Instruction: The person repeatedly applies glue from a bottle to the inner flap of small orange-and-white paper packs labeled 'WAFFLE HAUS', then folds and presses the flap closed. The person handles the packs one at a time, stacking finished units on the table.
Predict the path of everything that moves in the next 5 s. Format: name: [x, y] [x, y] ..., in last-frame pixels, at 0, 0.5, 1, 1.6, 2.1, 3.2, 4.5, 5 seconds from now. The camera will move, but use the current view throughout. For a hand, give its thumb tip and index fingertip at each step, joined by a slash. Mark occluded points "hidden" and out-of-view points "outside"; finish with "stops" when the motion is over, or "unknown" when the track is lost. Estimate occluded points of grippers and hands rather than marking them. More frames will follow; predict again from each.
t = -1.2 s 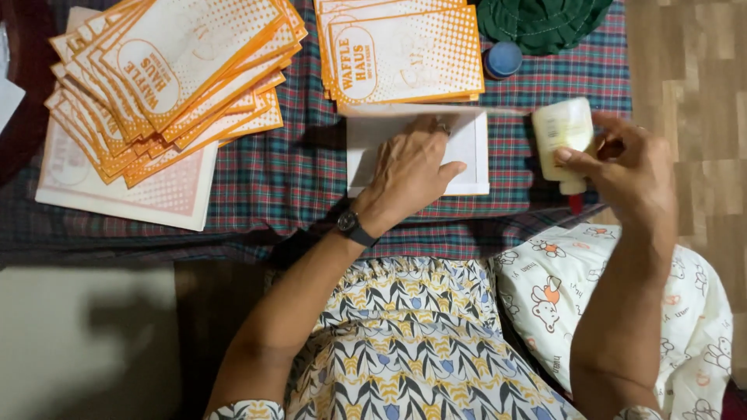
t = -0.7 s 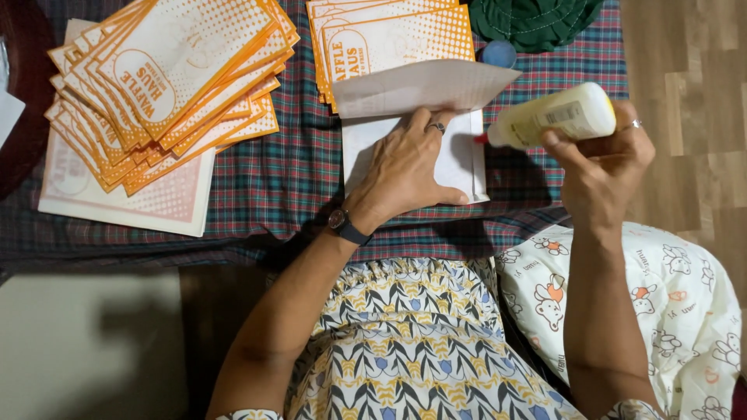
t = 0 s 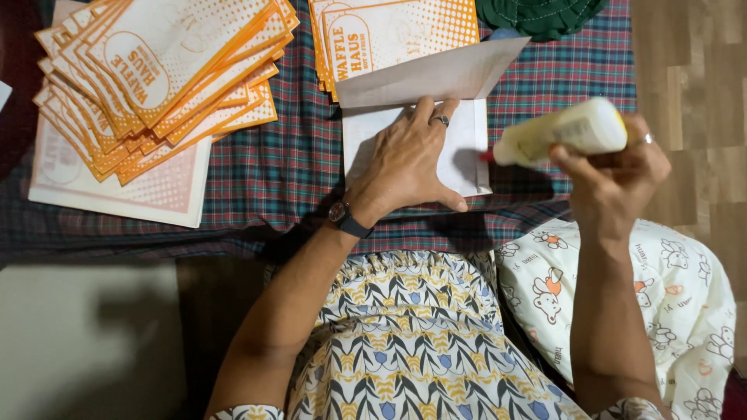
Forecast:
white glue bottle with red nozzle: [560, 133] [593, 168] [527, 175] [408, 174] [580, 111] [562, 122] stops
orange-and-white Waffle Haus paper pack: [417, 120] [419, 125] [416, 111] [413, 94] [407, 146] [415, 144] [408, 144] [403, 147]
left hand: [464, 215]/[455, 95] [464, 182]/[441, 129] [437, 161]/[457, 110] [432, 123]/[449, 121] [447, 194]/[445, 193] [371, 190]/[376, 184] [354, 131]/[339, 99] [448, 226]/[422, 129]
right hand: [557, 146]/[584, 128] [592, 185]/[630, 165] [524, 189]/[549, 175] [415, 185]/[437, 159] [593, 95]/[618, 76] [474, 187]/[469, 180] [471, 185]/[464, 108] [434, 97]/[413, 46]

